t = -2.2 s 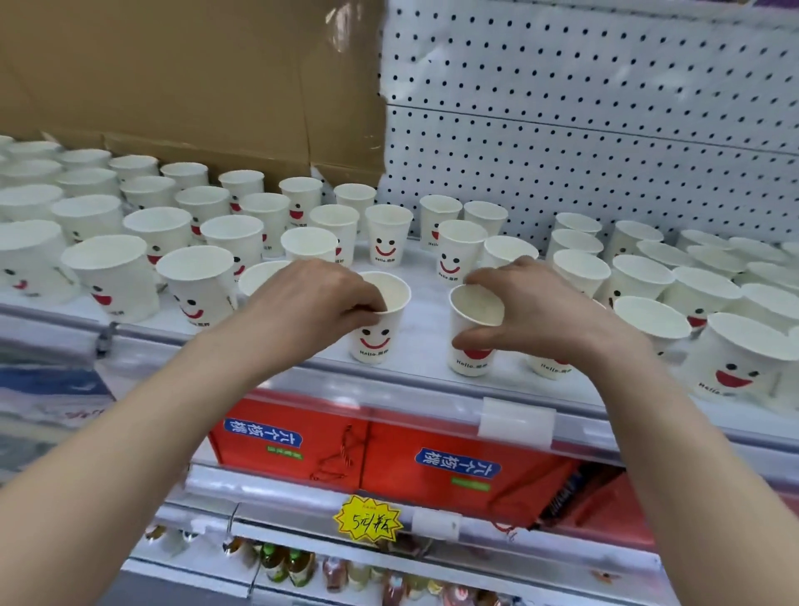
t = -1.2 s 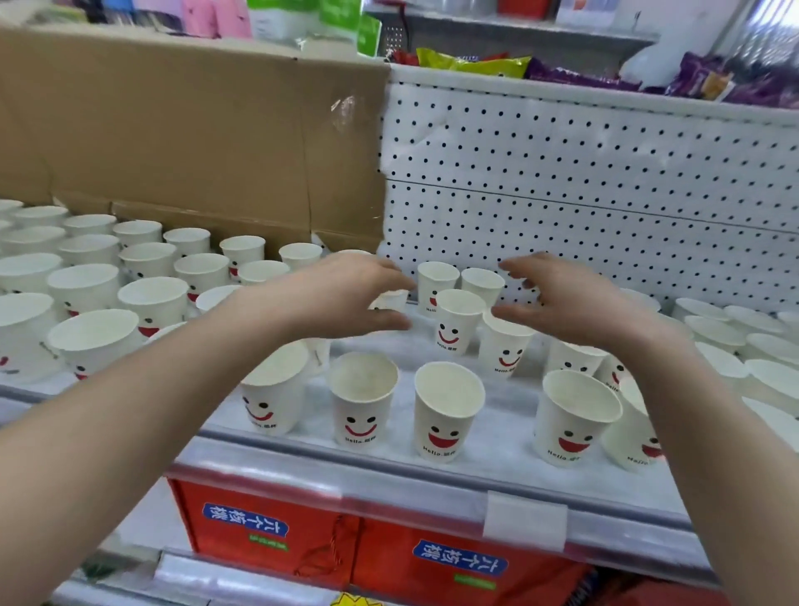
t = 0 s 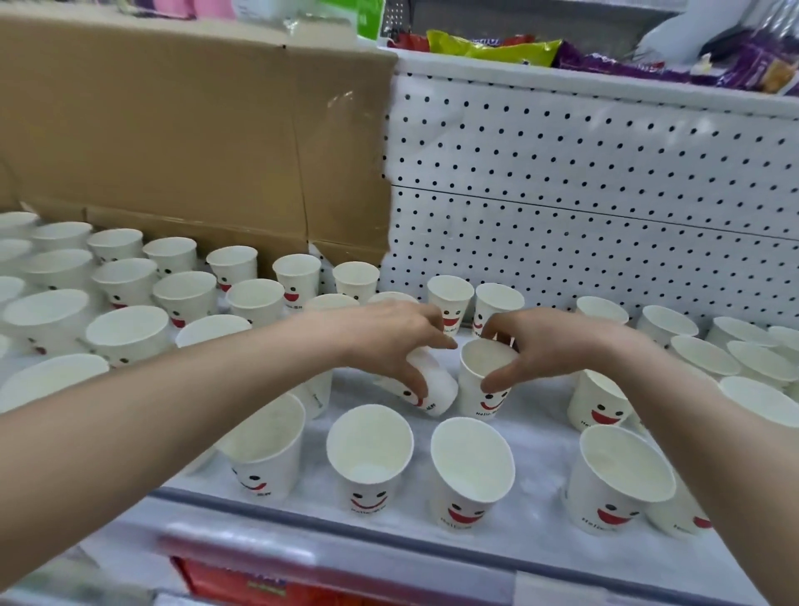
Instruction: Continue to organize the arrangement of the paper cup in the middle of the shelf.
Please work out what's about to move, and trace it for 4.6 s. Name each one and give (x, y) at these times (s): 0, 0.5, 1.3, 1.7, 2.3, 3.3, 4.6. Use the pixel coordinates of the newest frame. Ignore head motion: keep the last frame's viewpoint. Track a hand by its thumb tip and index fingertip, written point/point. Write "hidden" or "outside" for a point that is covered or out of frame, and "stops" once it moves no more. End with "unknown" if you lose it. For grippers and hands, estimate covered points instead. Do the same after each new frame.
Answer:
white smiley paper cup: (424, 385) (434, 390) (390, 373) (385, 375) stops
white smiley paper cup: (393, 299) (393, 299) (393, 299) (393, 299) (396, 309) (407, 315) (406, 326)
white smiley paper cup: (449, 301) (449, 301) (449, 301) (449, 301) (445, 302) (416, 277) (424, 286)
left hand: (431, 389)/(461, 342) (412, 397)/(447, 357) (407, 381)/(425, 336) (411, 369)/(414, 321) (407, 328)/(414, 286) (414, 336)/(419, 299) (411, 295)/(423, 298)
right hand: (480, 387)/(482, 342) (490, 384)/(495, 344) (466, 378)/(455, 327) (460, 388)/(463, 345) (449, 303)/(447, 268) (478, 270)/(450, 255) (504, 287)/(488, 279)

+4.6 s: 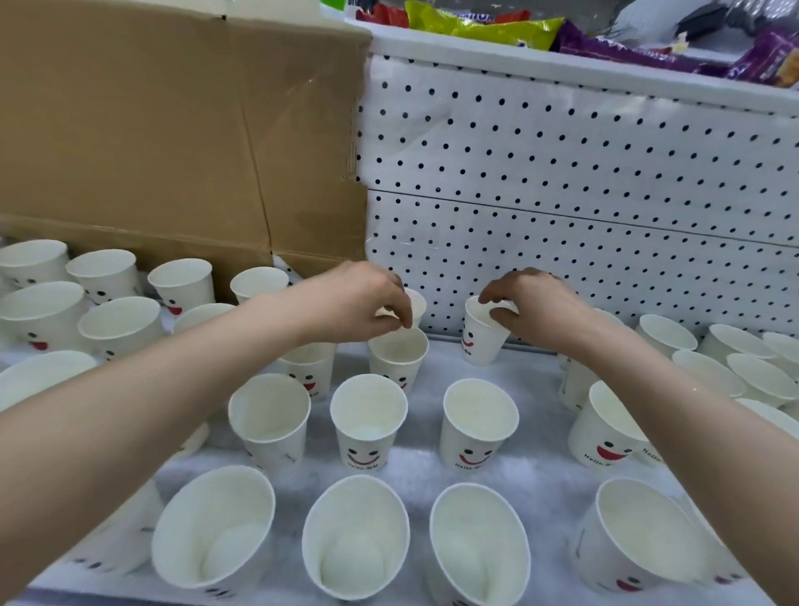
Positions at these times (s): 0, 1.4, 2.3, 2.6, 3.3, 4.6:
white smiley paper cup: (356, 540) (356, 540) (364, 576) (372, 567) (353, 551) (353, 551)
white smiley paper cup: (478, 547) (478, 547) (486, 557) (491, 551) stops
white smiley paper cup: (367, 421) (378, 432) (394, 460) stops
white smiley paper cup: (477, 424) (455, 470) (484, 481) (484, 481) (486, 433) (481, 425)
left hand: (395, 322)/(409, 324) (362, 457)/(355, 457) outside/(374, 584) (374, 605)/(373, 585) (474, 444)/(487, 423) (463, 441)/(469, 430)
right hand: (497, 305)/(479, 295) (438, 471)/(416, 470) outside/(503, 605) outside/(505, 596) (579, 360)/(556, 337) (571, 377)/(559, 340)

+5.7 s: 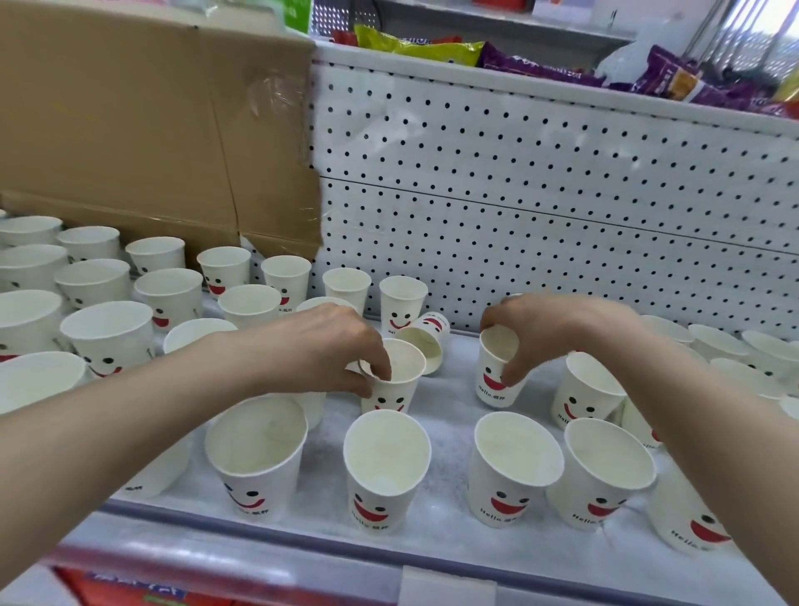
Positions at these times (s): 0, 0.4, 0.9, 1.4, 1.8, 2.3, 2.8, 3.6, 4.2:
white smiley paper cup: (392, 376) (390, 377) (390, 377) (390, 377) (390, 377) (390, 377) (390, 377) (397, 376) (413, 410)
white smiley paper cup: (423, 341) (425, 342) (454, 329) (400, 315) (401, 318) (404, 323) (403, 324) stops
white smiley paper cup: (499, 367) (494, 354) (517, 372) (473, 329) (473, 323) (472, 323) (463, 321) (470, 312) (470, 312)
left hand: (378, 390)/(392, 373) (424, 331)/(451, 314) (446, 283)/(457, 290) (390, 282)/(401, 281) (394, 285)/(404, 282) (381, 325)/(387, 325) (376, 333)/(392, 329) (376, 391)/(374, 388) (407, 492)/(396, 463)
right hand: (502, 381)/(484, 334) (494, 370)/(485, 332) (516, 382)/(502, 334) (474, 339)/(459, 300) (477, 313)/(458, 275) (484, 318)/(476, 308) (484, 318)/(473, 312) (520, 388)/(513, 393) (505, 504)/(507, 485)

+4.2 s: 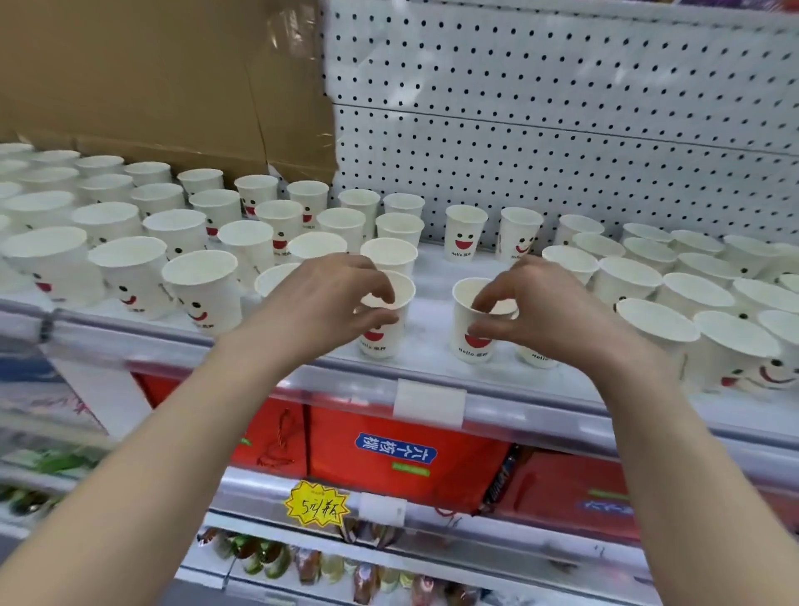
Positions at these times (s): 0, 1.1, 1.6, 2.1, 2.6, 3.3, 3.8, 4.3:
white smiley paper cup: (478, 320) (445, 335) (445, 335) (445, 335) (451, 331) (459, 332) (455, 328) (451, 324)
white smiley paper cup: (537, 354) (552, 328) (487, 264) (474, 262) (473, 247) stops
white smiley paper cup: (568, 264) (568, 264) (562, 272) (526, 279) (469, 270) (465, 275) (466, 280) (467, 285)
white smiley paper cup: hidden (640, 280) (640, 280) (640, 280) (640, 280) (640, 280) (640, 280) (660, 283)
left hand: (396, 314)/(390, 300) (580, 322)/(574, 269) (503, 260)/(504, 219) (480, 263)/(487, 225) (478, 296)/(471, 289) (456, 340)/(456, 340) (517, 336)/(532, 293) (654, 351)/(646, 344)
right hand: (469, 325)/(473, 316) (619, 300)/(615, 269) (587, 265)/(597, 271) (552, 268)/(555, 271) (491, 287)/(489, 287) (499, 283)/(483, 282) (623, 267)/(580, 243) (672, 283)/(652, 267)

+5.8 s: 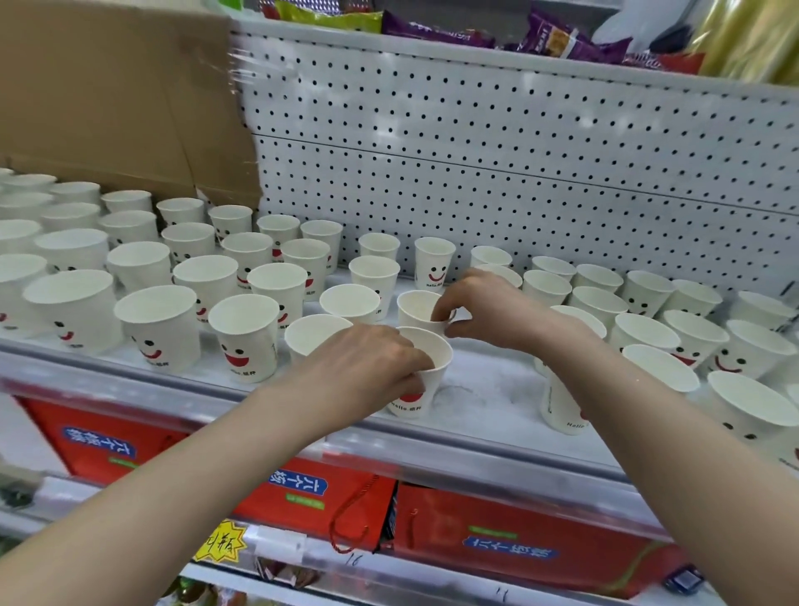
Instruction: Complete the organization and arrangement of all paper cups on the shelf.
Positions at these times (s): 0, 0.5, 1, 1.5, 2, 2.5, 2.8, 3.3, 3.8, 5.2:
white smiley paper cup: (499, 275) (489, 293) (426, 281) stops
left hand: (424, 380)/(419, 371) (389, 263)/(398, 258) (388, 271)/(388, 269) (370, 236)/(381, 232) (379, 236)/(380, 241) (373, 247)/(374, 250) (389, 243)/(388, 245) (365, 275)/(354, 270) (370, 275)/(362, 272) (340, 276)/(348, 275)
right hand: (446, 328)/(433, 319) (514, 294)/(510, 292) (460, 273)/(441, 279) (451, 249)/(443, 248) (445, 250)/(439, 252) (451, 252)/(442, 254) (450, 238)/(438, 239) (426, 265)/(438, 281) (437, 286)/(430, 288) (427, 286)/(428, 289)

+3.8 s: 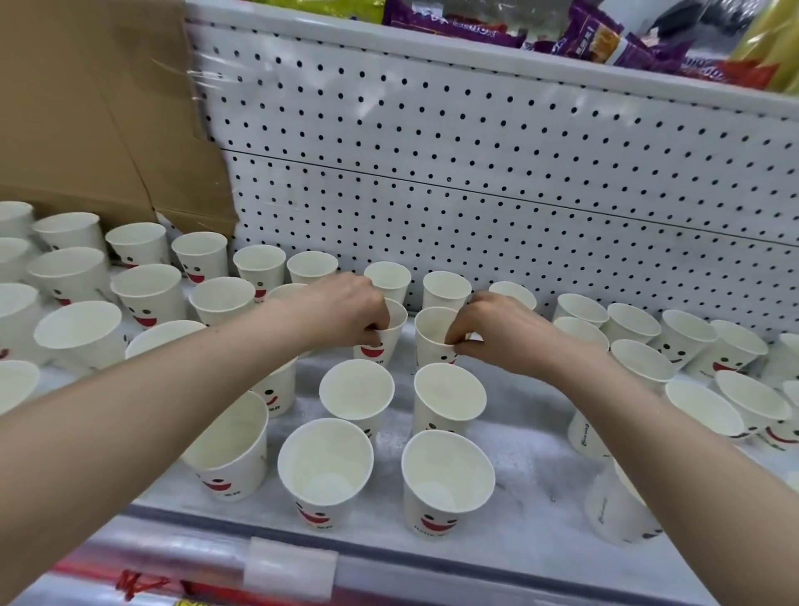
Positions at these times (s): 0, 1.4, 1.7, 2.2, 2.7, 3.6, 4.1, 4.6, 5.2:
white smiley paper cup: (512, 295) (512, 295) (512, 295) (512, 295) (512, 313) (529, 305) (531, 315) stops
white smiley paper cup: (581, 334) (581, 334) (581, 334) (581, 334) (588, 354) (538, 356) stops
white smiley paper cup: (589, 431) (589, 431) (589, 431) (589, 431) (589, 431) (589, 431) (641, 412) (553, 411) (542, 408)
white smiley paper cup: (622, 505) (622, 505) (622, 505) (622, 505) (622, 505) (622, 505) (627, 485) (557, 500) (538, 492)
left hand: (376, 335)/(365, 329) (341, 345)/(350, 341) (348, 341)/(361, 337) (416, 318)/(419, 309) (491, 302)/(508, 295) (522, 313)/(534, 307) (648, 527)/(657, 504) (591, 572)/(580, 557) (563, 542)/(573, 523)
right hand: (457, 348)/(448, 350) (449, 358)/(449, 359) (515, 333)/(515, 340) (599, 299)/(586, 294) (566, 358)/(592, 357) (600, 339)/(561, 329) (668, 425)/(636, 415) (571, 431)/(567, 428) (563, 434)/(554, 423)

